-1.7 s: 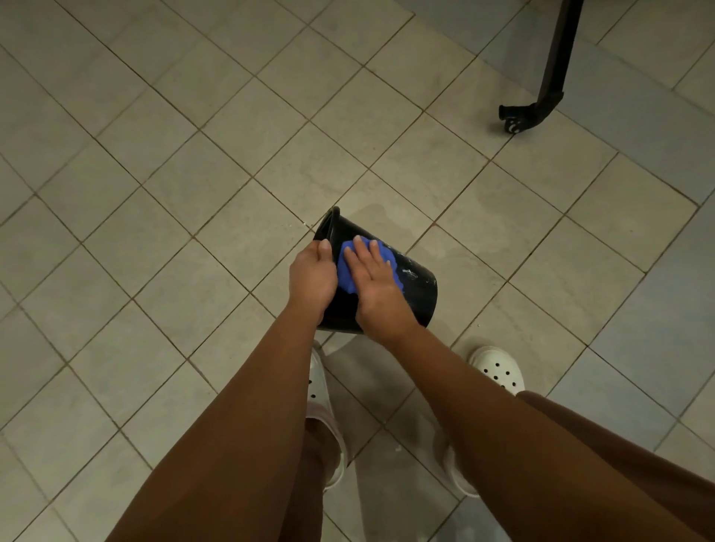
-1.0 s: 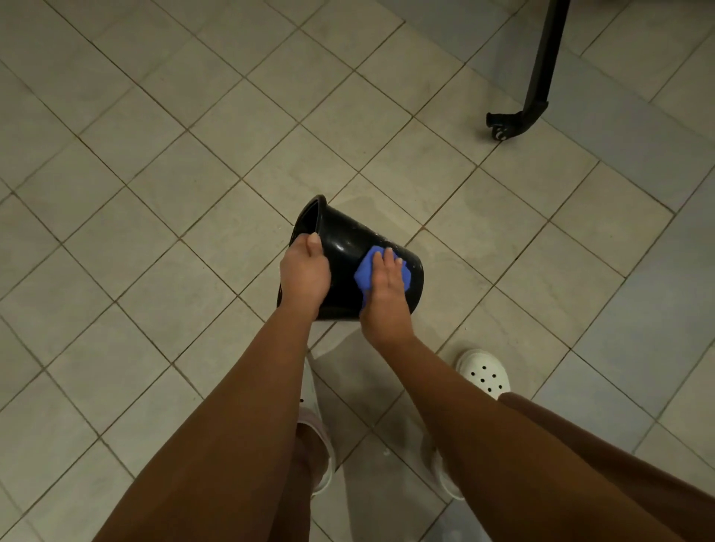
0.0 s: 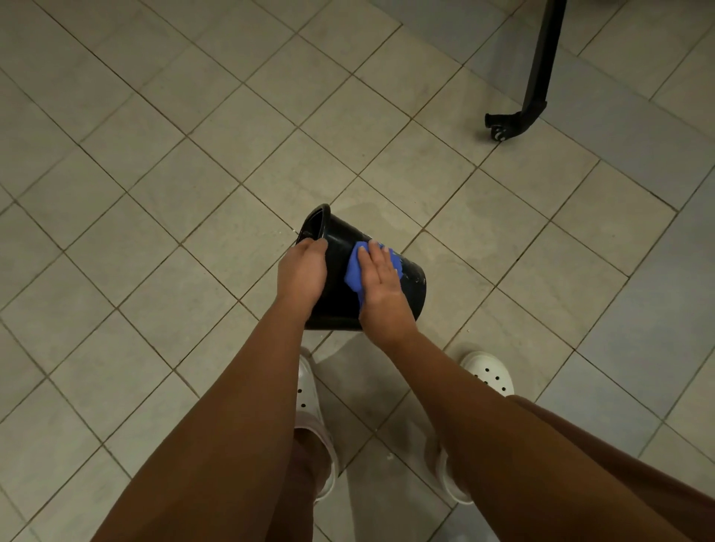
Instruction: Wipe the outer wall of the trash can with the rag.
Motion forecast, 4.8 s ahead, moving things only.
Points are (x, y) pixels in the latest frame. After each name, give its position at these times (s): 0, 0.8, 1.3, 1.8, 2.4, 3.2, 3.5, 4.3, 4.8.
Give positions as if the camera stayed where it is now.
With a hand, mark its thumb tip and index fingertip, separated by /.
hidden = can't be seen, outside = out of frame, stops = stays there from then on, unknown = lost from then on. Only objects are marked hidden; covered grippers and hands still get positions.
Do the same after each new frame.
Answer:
black plastic trash can: (349, 275) (351, 283) (356, 290) (355, 292) (356, 286) (350, 284) (350, 285) stops
blue rag: (369, 265) (375, 267) (379, 271) (387, 273) (402, 277) (384, 281) (394, 279) (392, 295) (387, 290)
left hand: (318, 238)/(333, 252) (313, 230)/(326, 239) (308, 238)/(324, 250) (300, 241)/(316, 251) (299, 240)/(314, 251) (304, 235)/(316, 246) (304, 242)/(313, 247) (301, 231)/(317, 245) (301, 234)/(315, 250)
right hand: (366, 296)/(365, 244) (374, 294)/(373, 248) (380, 299)/(374, 254) (386, 296)/(385, 254) (399, 303)/(416, 263) (370, 305)/(387, 258) (391, 298)/(403, 263) (391, 311)/(400, 273) (388, 301)/(395, 264)

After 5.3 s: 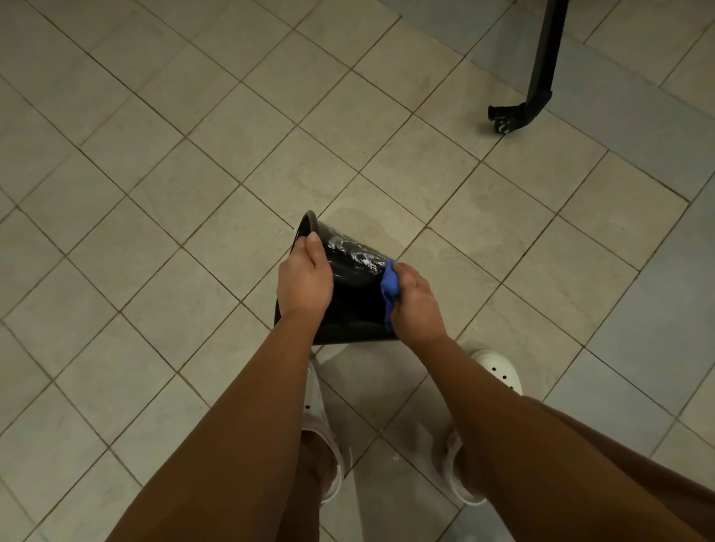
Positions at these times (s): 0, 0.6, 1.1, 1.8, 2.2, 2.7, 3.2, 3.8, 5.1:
blue rag: (390, 286) (396, 285) (394, 284) (399, 293) (396, 289) (395, 288) (395, 300) (372, 292) (352, 276)
left hand: (309, 233)/(322, 256) (315, 232)/(326, 253) (325, 232)/(332, 253) (308, 237)/(320, 261) (314, 233)/(324, 263) (309, 240)/(325, 262) (321, 227)/(341, 249) (306, 231)/(328, 251) (318, 236)/(340, 261)
right hand: (392, 303)/(393, 265) (406, 283)/(398, 271) (403, 280)/(398, 269) (402, 301)/(403, 274) (402, 292)/(398, 276) (395, 288)/(394, 274) (382, 321)/(398, 288) (359, 314)/(371, 271) (341, 300)/(342, 255)

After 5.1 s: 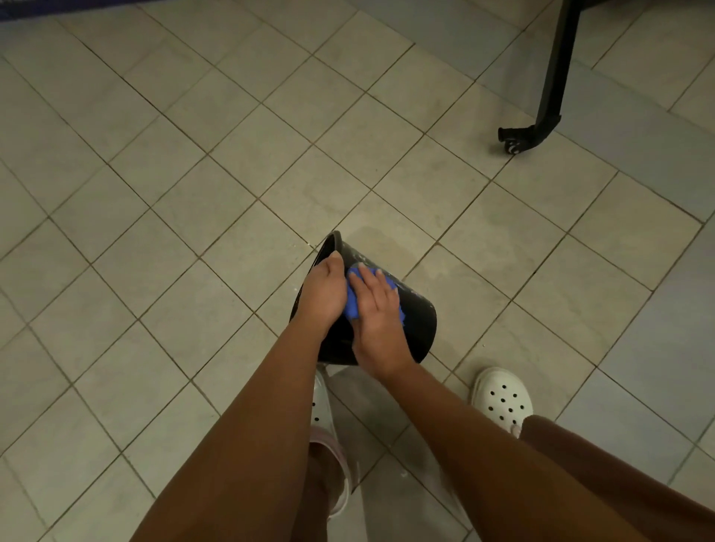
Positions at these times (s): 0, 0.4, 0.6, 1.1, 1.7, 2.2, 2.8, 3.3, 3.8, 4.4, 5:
black plastic trash can: (360, 307) (360, 307) (357, 309) (359, 307) (359, 311) (353, 299) (356, 301) (357, 303) (356, 294) (370, 304) (370, 293)
blue rag: (364, 291) (370, 289) (356, 285) (360, 281) (386, 322) (375, 306) (359, 275) (362, 261) (365, 262) (378, 256) (394, 283)
left hand: (332, 252)/(353, 275) (337, 251)/(357, 275) (335, 245)/(357, 266) (343, 253)/(362, 270) (338, 244)/(352, 274) (327, 249)/(348, 267) (338, 253)/(356, 265) (344, 254)/(362, 271) (339, 249)/(360, 260) (354, 260)/(368, 278) (340, 255)/(355, 272)
right hand: (353, 313)/(355, 270) (362, 307)/(368, 271) (355, 298)/(355, 261) (352, 303)/(353, 260) (388, 355)/(378, 308) (366, 324)/(370, 284) (356, 288)/(359, 255) (361, 281)/(365, 243) (365, 279)/(367, 242) (380, 270)/(384, 239) (386, 306)/(399, 263)

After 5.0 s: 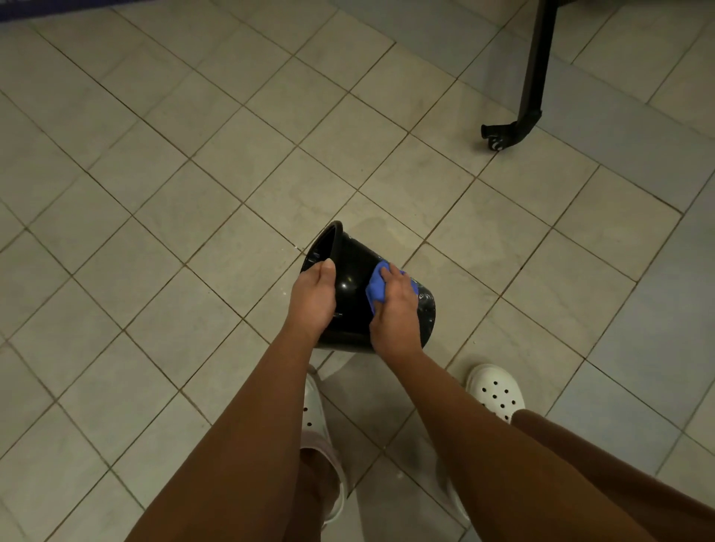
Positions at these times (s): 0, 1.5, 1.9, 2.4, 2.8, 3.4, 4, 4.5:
blue rag: (382, 284) (395, 298) (392, 292) (388, 287) (385, 291) (388, 280) (403, 289) (410, 297)
left hand: (325, 258)/(341, 274) (310, 255)/(322, 270) (309, 253)/(321, 271) (306, 254)/(320, 269) (307, 253)/(321, 269) (307, 255)/(322, 270) (311, 256)/(324, 275) (301, 260)/(318, 280)
right hand: (375, 307)/(386, 264) (387, 320)/(401, 284) (388, 303)/(399, 276) (383, 295)/(390, 267) (378, 308)/(385, 274) (385, 290)/(393, 268) (398, 300)/(413, 283) (405, 299)/(413, 287)

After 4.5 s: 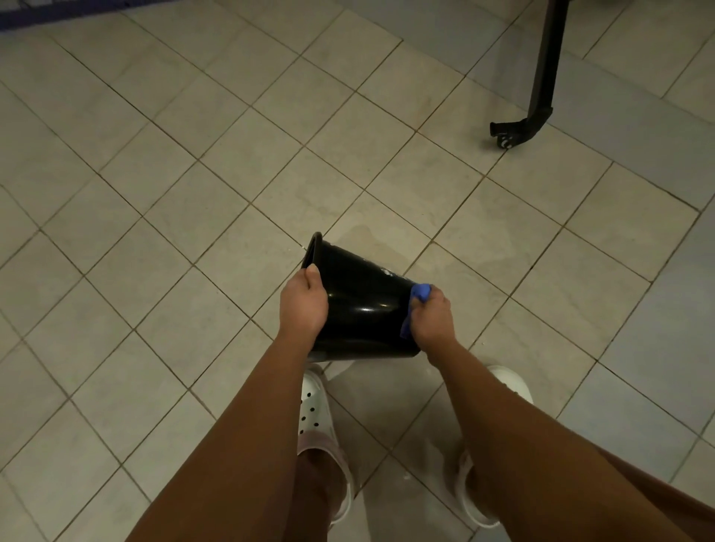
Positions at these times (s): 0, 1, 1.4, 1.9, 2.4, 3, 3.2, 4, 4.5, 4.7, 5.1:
black plastic trash can: (361, 304) (356, 299) (359, 308) (360, 310) (359, 313) (357, 309) (356, 311) (359, 321) (361, 319) (356, 318) (360, 311)
blue rag: (418, 297) (397, 292) (412, 312) (410, 307) (404, 304) (406, 300) (403, 315) (414, 315) (420, 320) (394, 305) (416, 306)
left hand: (308, 261)/(325, 281) (311, 264)/(321, 259) (304, 244)/(316, 268) (311, 257)/(323, 268) (319, 262)/(328, 283) (325, 262)/(339, 277) (331, 246)/(341, 271) (344, 253)/(352, 288) (344, 256)/(350, 294) (335, 257)/(345, 292) (324, 256)/(341, 280)
right hand: (412, 299)/(420, 288) (390, 307)/(404, 277) (402, 326)/(418, 296) (405, 313)/(417, 288) (399, 306)/(408, 289) (401, 304)/(414, 288) (397, 318)/(415, 296) (405, 316)/(408, 316) (414, 317)/(417, 323) (384, 311)/(395, 302) (408, 307)/(414, 302)

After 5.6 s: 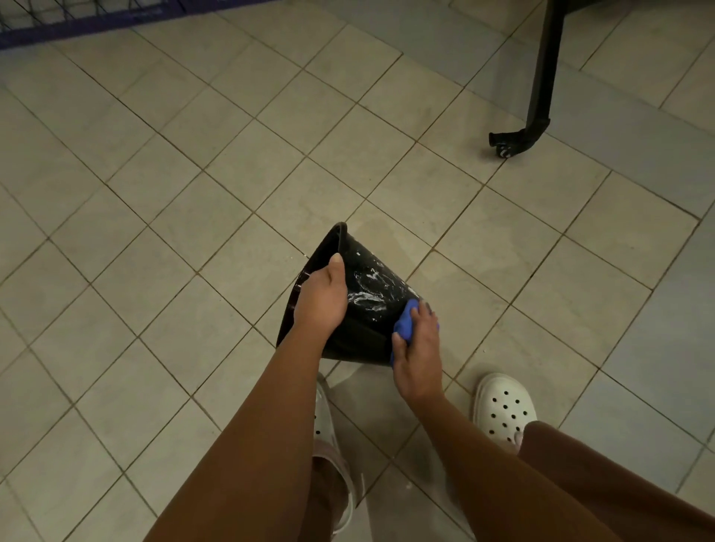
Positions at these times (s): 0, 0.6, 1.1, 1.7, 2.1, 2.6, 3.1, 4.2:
black plastic trash can: (357, 306) (357, 307) (354, 313) (365, 319) (364, 318) (360, 320) (359, 327) (365, 317)
blue rag: (404, 322) (385, 315) (382, 326) (362, 323) (371, 304) (377, 293) (376, 329) (364, 308)
left hand: (332, 250)/(349, 285) (336, 257)/(349, 293) (332, 262)/(352, 282) (326, 268)/(350, 282) (331, 269)/(352, 287) (342, 276)/(364, 291) (327, 266)/(348, 297) (326, 274)/(346, 288)
right hand: (396, 334)/(414, 307) (374, 325)/(388, 293) (366, 339)/(382, 300) (346, 350)/(347, 301) (359, 325)/(371, 282) (374, 292)/(380, 270) (354, 358)/(365, 316) (343, 322)/(350, 294)

